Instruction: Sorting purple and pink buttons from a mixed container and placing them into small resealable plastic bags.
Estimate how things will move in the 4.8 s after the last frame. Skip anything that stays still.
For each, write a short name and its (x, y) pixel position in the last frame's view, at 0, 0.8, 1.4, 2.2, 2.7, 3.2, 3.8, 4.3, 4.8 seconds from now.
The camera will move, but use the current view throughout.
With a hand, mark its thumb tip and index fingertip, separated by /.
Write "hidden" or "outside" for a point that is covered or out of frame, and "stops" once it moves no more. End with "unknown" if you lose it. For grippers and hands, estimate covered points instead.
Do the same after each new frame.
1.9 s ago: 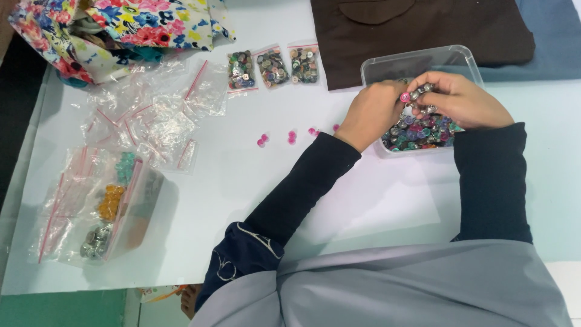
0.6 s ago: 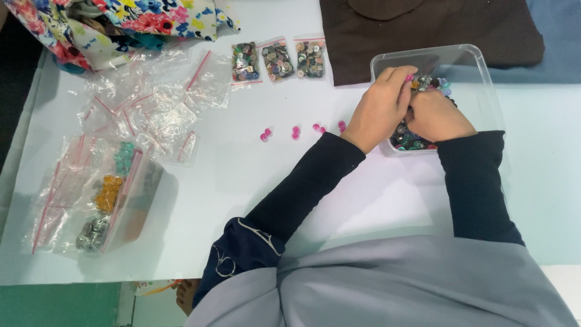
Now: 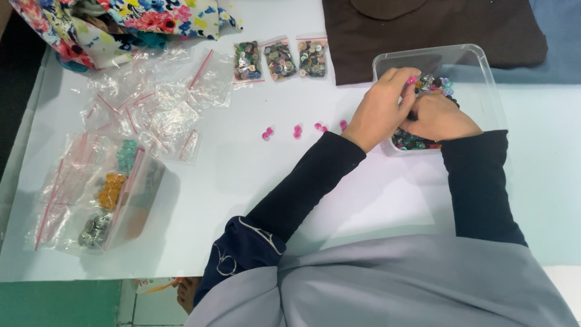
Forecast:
small clear zip bag: hidden hidden hidden hidden (187, 136) (262, 134) (243, 162) (239, 162) (234, 162)
pair of pink buttons: (411, 81) (241, 108) (233, 146) (233, 144) (227, 143) stops
left hand: (411, 87)/(418, 72) (246, 110)/(243, 102) (240, 152)/(226, 125) (212, 145)/(199, 121) (218, 138)/(201, 112) (262, 176)/(260, 159) (195, 133)/(236, 137) (235, 142)/(253, 135) (231, 141)/(253, 136)
right hand: (399, 123)/(410, 122) (340, 132)/(334, 124) (242, 140)/(231, 130) (249, 146)/(235, 135) (244, 145)/(233, 136) (263, 140)/(249, 120) (258, 143)/(246, 137) (250, 141)/(241, 132) (245, 150)/(245, 150)

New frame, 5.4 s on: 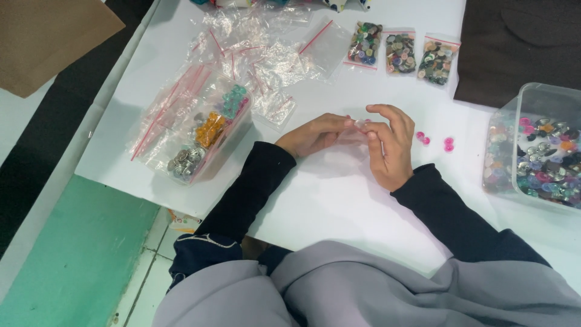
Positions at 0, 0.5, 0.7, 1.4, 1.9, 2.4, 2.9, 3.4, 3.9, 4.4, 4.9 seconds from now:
small clear zip bag: (350, 138) (341, 122) (334, 115) (346, 128) (340, 122) (321, 106) (332, 116) (342, 120) (348, 133) (362, 112) (363, 116)
pair of pink buttons: (345, 118) (345, 118) (345, 118) hidden hidden hidden hidden (383, 107) (364, 122) (361, 131) (362, 137)
pair of pink buttons: (363, 124) (363, 124) (363, 124) (387, 93) (338, 140) (327, 127) (334, 134) (334, 138) (335, 143) (355, 133) (357, 137)
left hand: (348, 122)/(361, 130) (339, 95)/(350, 103) (324, 79)/(340, 84) (347, 108)/(356, 109) (335, 95)/(352, 94) (311, 76)/(330, 78) (325, 88)/(345, 90) (336, 98)/(354, 95) (360, 125)/(368, 112) (361, 82)/(378, 89) (362, 85)/(381, 92)
right hand: (373, 131)/(362, 133) (389, 121)/(379, 111) (366, 123)/(359, 111) (387, 101)/(385, 89) (390, 102)/(373, 90) (347, 138)/(338, 124) (361, 126)/(361, 117) (376, 108)/(381, 91) (365, 115)/(364, 109) (407, 135)/(407, 113) (397, 132)/(390, 124)

